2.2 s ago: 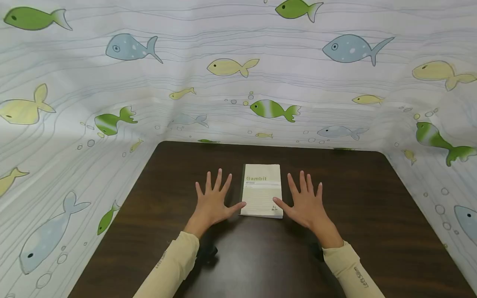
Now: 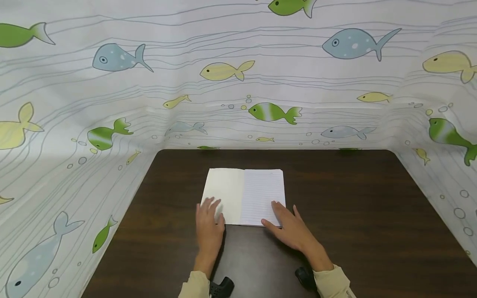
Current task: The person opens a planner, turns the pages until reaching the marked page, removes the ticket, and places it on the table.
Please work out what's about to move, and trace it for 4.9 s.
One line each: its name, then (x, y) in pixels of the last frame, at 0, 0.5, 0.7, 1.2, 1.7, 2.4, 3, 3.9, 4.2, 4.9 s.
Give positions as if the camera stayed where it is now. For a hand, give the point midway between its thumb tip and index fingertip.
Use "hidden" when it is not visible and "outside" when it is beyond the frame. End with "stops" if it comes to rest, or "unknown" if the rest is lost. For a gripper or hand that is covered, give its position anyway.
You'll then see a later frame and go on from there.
left hand: (216, 208) (247, 217) (247, 219) (244, 216) (233, 208) (206, 201) (244, 216) (238, 212) (230, 207) (224, 206)
right hand: (264, 213) (267, 210) (269, 210) (267, 210) (261, 209) (273, 202) (272, 204) (260, 208) (267, 199) (272, 200)

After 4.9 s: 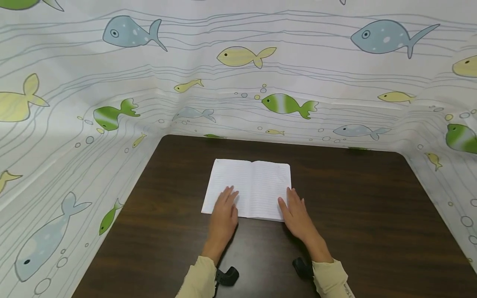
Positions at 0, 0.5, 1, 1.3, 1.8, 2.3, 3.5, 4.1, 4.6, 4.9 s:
left hand: (232, 199) (252, 209) (251, 208) (247, 205) (233, 197) (225, 193) (251, 208) stops
right hand: (281, 195) (280, 199) (281, 200) (275, 200) (283, 190) (286, 190) (280, 201) (273, 200) (269, 200) (269, 199)

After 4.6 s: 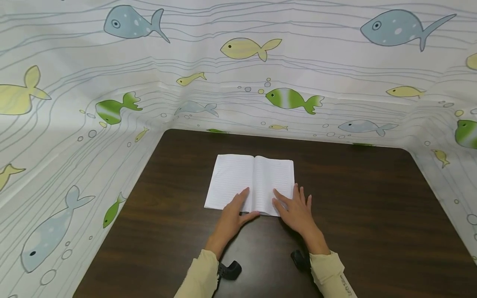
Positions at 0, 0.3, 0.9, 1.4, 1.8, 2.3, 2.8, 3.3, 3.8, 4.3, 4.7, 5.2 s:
left hand: (249, 202) (250, 204) (250, 204) (225, 189) (230, 191) (258, 209) (254, 206) (252, 202) (250, 200) (222, 187) (250, 199) (253, 204)
right hand: (272, 196) (272, 196) (286, 186) (290, 185) (289, 186) (286, 193) (284, 194) (281, 193) (287, 188) (293, 187) (291, 189) (288, 180)

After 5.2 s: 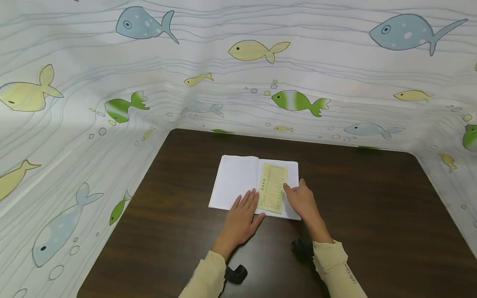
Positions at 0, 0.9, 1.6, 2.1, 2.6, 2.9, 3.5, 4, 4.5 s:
cream Gambit notebook with lined pages: (256, 186) (256, 186) (256, 186) (256, 186) (256, 186) (256, 186) (258, 187) (260, 189) (282, 192)
yellow paper ticket: (272, 189) (267, 185) (278, 184) (324, 195) (330, 197) stops
left hand: (258, 205) (258, 206) (258, 205) (258, 205) (258, 206) (258, 205) (214, 193) (221, 190) (275, 212)
right hand: (293, 182) (275, 185) (294, 177) (341, 189) unknown

